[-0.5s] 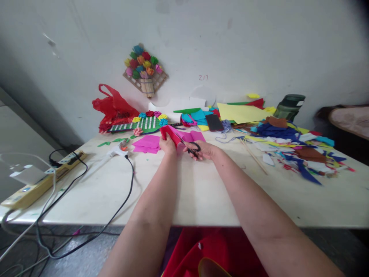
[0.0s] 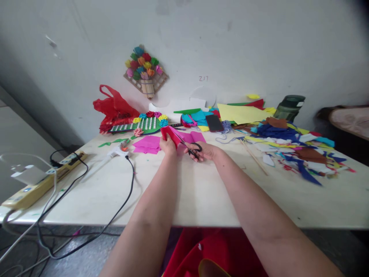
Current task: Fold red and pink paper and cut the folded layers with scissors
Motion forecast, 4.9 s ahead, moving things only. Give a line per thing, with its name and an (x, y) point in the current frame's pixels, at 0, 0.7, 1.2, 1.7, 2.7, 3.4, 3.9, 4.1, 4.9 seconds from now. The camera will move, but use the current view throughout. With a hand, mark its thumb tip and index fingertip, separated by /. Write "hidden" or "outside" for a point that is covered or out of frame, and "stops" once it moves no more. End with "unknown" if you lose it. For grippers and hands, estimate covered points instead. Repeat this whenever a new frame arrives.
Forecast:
right hand: (185, 142)/(185, 152) (186, 142)/(186, 154) (187, 141)/(185, 152) (185, 143)/(185, 153) (190, 135)/(187, 145) (188, 143)/(187, 153) (184, 144)/(185, 154) stops

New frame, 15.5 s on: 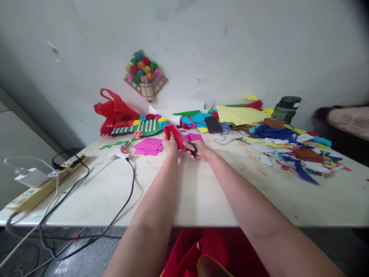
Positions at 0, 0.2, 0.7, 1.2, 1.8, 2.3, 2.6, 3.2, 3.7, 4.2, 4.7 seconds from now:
left hand: (171, 133)/(172, 133) (171, 132)/(172, 133) (170, 133)/(172, 134) (173, 133)/(174, 135) (175, 133)/(177, 135) (175, 133)/(177, 136) (175, 133)/(177, 135) (175, 133)/(177, 135) (176, 133)/(177, 135) (179, 132)/(180, 136) (180, 134)/(181, 136)
right hand: (182, 144)/(188, 150) (181, 144)/(186, 150) (183, 142)/(189, 149) (185, 142)/(190, 148) (184, 140)/(188, 147) (184, 139)/(187, 148) (185, 139)/(187, 147) (182, 142)/(187, 148) (184, 141)/(188, 148) stops

